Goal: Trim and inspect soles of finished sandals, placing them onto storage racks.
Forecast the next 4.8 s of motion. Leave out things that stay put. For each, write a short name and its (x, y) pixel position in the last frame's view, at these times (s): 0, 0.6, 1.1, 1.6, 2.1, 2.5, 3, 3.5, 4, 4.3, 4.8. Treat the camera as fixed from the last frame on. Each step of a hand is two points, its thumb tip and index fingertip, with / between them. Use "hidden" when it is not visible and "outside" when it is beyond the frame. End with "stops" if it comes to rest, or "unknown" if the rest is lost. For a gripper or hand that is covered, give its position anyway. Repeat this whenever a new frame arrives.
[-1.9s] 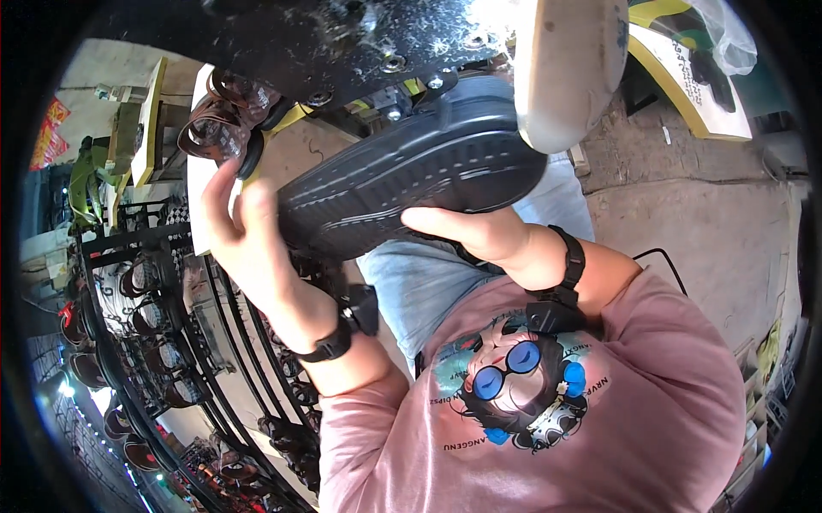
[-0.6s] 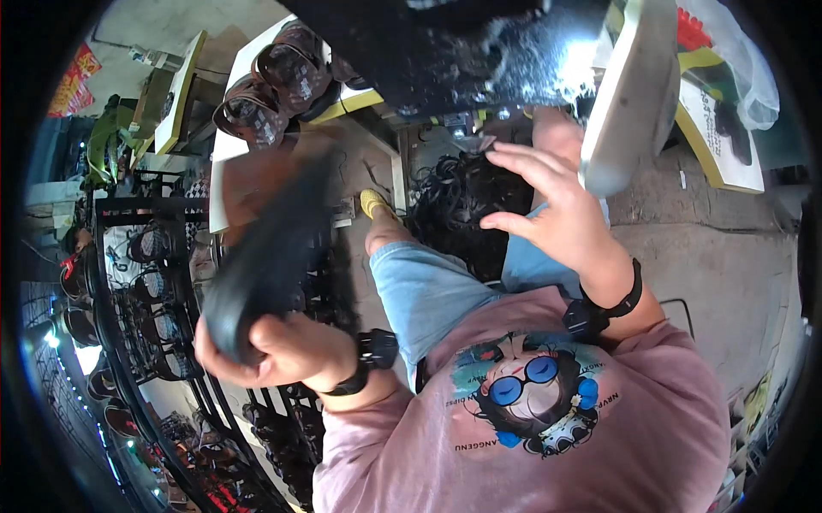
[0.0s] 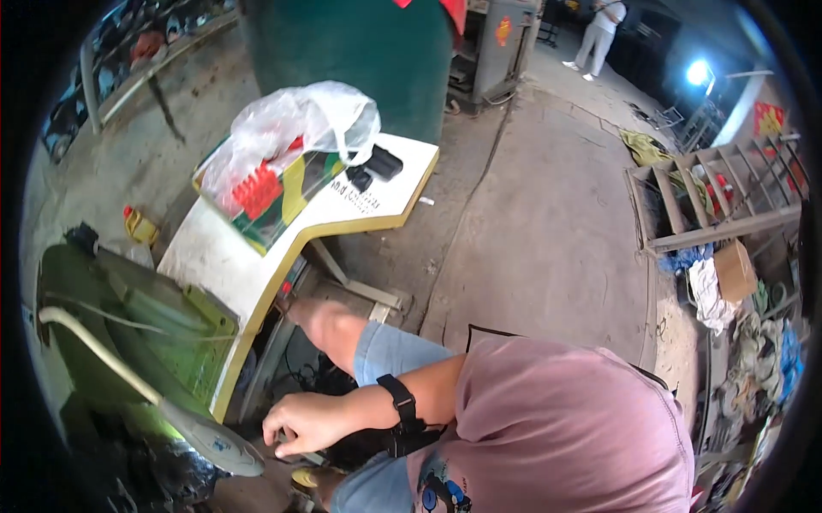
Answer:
brown sandal with black sole: (229, 492) (303, 450) (292, 431) (273, 470) (266, 485) (270, 484) (264, 473) (263, 474) (261, 477) (255, 486) (256, 484)
left hand: (196, 504)/outside (331, 457)/(315, 449) (308, 456)/(281, 441) outside/(255, 506) outside/(219, 499) (302, 503)/(272, 495) (328, 457)/(288, 433) (299, 494)/(265, 467) outside/(225, 501) (267, 490)/(235, 486) (280, 484)/(259, 464)
right hand: (286, 455)/(279, 442) (329, 449)/(296, 412) (415, 330)/(367, 326) (355, 422)/(313, 403) (314, 479)/(275, 458) (307, 467)/(294, 446) (275, 455)/(221, 410) (390, 455)/(358, 447) (309, 480)/(280, 469) (304, 506)/(276, 493) (321, 455)/(280, 414)

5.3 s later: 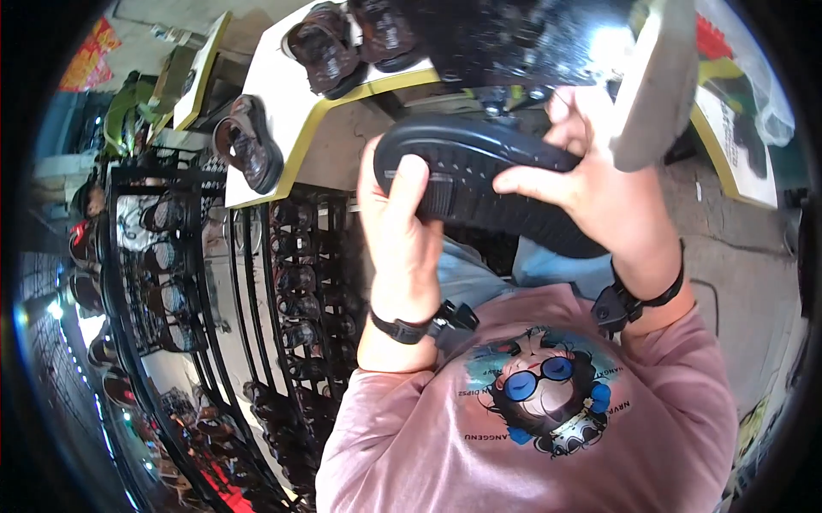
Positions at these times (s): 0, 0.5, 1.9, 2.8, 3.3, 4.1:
brown sandal with black sole: (488, 180) (275, 96) stops
brown sandal with black sole: (325, 51) (325, 51) (585, 166) (462, 171) (520, 187) (529, 186)
left hand: (410, 162)/(401, 135) (303, 129)/(297, 107) (501, 198)/(504, 155) (434, 183)/(417, 118) (494, 218)/(473, 178) (435, 219)/(429, 170)
right hand: (516, 184)/(551, 125) (503, 176)/(523, 132) (689, 215)/(658, 159) (447, 226)/(445, 172) (511, 176)/(535, 121) (561, 235)/(542, 187)

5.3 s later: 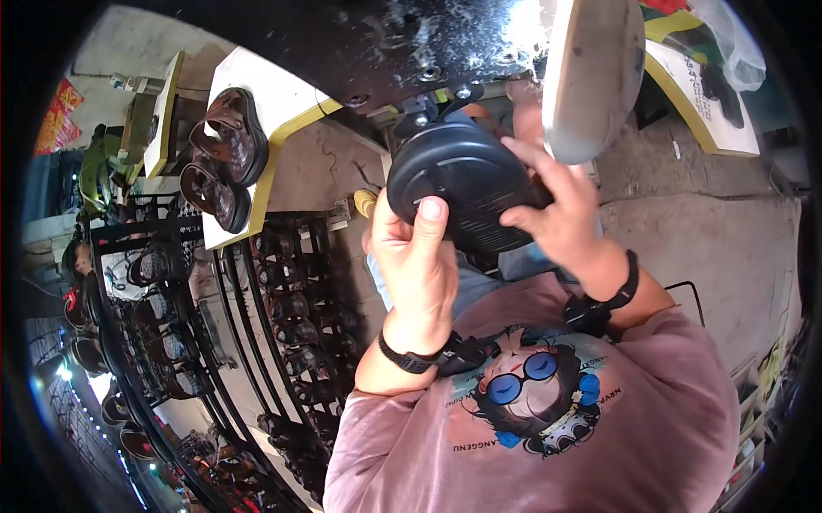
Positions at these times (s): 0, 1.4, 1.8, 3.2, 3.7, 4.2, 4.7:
brown sandal with black sole: (465, 183) (261, 92) stops
brown sandal with black sole: hidden (322, 86) (457, 179) (490, 158) (413, 192) (439, 188) (499, 175)
left hand: (436, 198)/(422, 167) (380, 149)/(370, 137) (451, 270)/(422, 206) (421, 202)/(422, 155) (241, 255)/(257, 183) (406, 220)/(371, 173) (499, 230)/(482, 163)
right hand: (496, 221)/(514, 143) (478, 168)/(463, 132) (479, 193)/(482, 120) (590, 191)/(587, 157) (500, 222)/(483, 162) (467, 218)/(471, 167) (487, 169)/(490, 64)

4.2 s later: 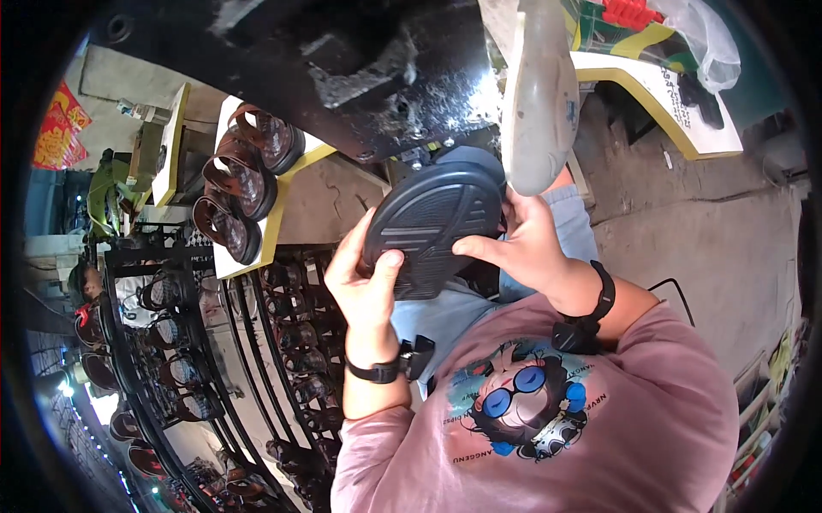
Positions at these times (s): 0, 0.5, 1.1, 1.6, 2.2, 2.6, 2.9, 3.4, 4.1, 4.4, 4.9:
brown sandal with black sole: (227, 228) (227, 228) (227, 228) (227, 228) (227, 228) (227, 228) (227, 228) (227, 228) (224, 196) (268, 331) (278, 378)
brown sandal with black sole: (242, 180) (242, 180) (242, 180) (242, 180) (242, 180) (242, 180) (242, 180) (242, 180) (257, 154) (281, 293) (279, 344)
brown sandal with black sole: (268, 136) (268, 136) (268, 136) (268, 136) (268, 136) (268, 136) (268, 136) (268, 136) (310, 95) (308, 235) (272, 305)
brown sandal with black sole: (434, 221) (486, 206) (474, 204) (415, 218) (447, 215) (468, 200) (436, 217) (292, 100) (320, 52) (313, 175) (250, 268)
left hand: (406, 251)/(373, 209) (489, 255)/(472, 195) (405, 254)/(400, 205) (270, 234)/(279, 211) (425, 233)/(408, 204) (426, 235)/(416, 202) (374, 246)/(362, 209) (344, 149)/(327, 122) (244, 170)/(242, 167) (299, 315)/(285, 313) (265, 354)/(265, 368)
right hand: (459, 246)/(461, 200) (474, 202)/(472, 107) (531, 272)/(516, 249) (438, 253)/(422, 225) (466, 254)/(490, 177) (501, 211)/(506, 144) (448, 229)/(495, 164) (398, 246)/(399, 218) (315, 80)/(320, 66) (326, 219)/(320, 196) (252, 294)/(238, 283)

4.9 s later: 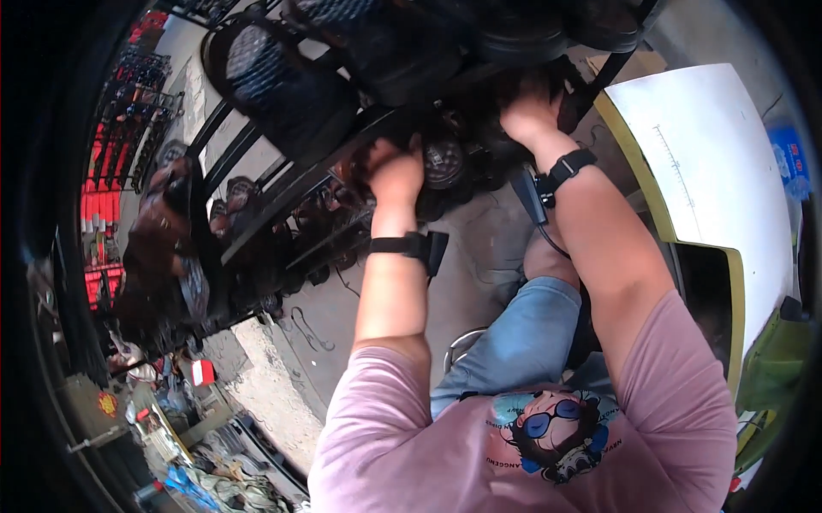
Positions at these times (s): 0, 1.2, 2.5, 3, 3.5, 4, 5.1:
brown sandal with black sole: hidden (433, 217) (663, 376) (675, 482) (680, 452) (676, 401) (675, 444)
brown sandal with black sole: hidden (475, 218) (769, 268) stops
brown sandal with white sticker: hidden (525, 209) (783, 324) stops
brown sandal with black sole: hidden (570, 196) (785, 369) stops
left hand: (408, 139)/(374, 137) (435, 215)/(439, 217) (648, 452)/(679, 451) (677, 498)/(686, 488) (685, 464)/(703, 427) unknown
right hand: (507, 98)/(517, 71) (532, 201)/(539, 201) (629, 445)/(681, 425) outside (660, 497)/(684, 470) (668, 478)/(696, 453) (658, 487)/(674, 497)

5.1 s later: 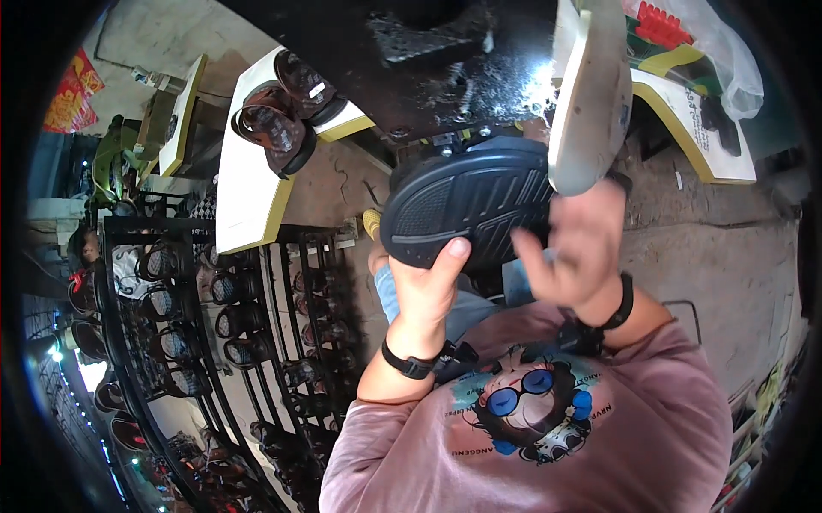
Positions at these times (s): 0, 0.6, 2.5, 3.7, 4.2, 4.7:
brown sandal with black sole: (488, 205) (450, 206) (236, 185) stops
brown sandal with black sole: (275, 128) (275, 128) (274, 156) (489, 202) (425, 217) (457, 216)
left hand: (462, 240)/(436, 190) (309, 249)/(329, 211) (320, 180)/(307, 162) (399, 249)/(403, 197) (253, 261)/(256, 198) (426, 259)/(392, 218)
right hand: (498, 259)/(531, 224) (477, 239)/(470, 195) (459, 260)/(445, 226) (599, 236)/(576, 180) (480, 255)/(471, 199) (485, 236)/(490, 202)

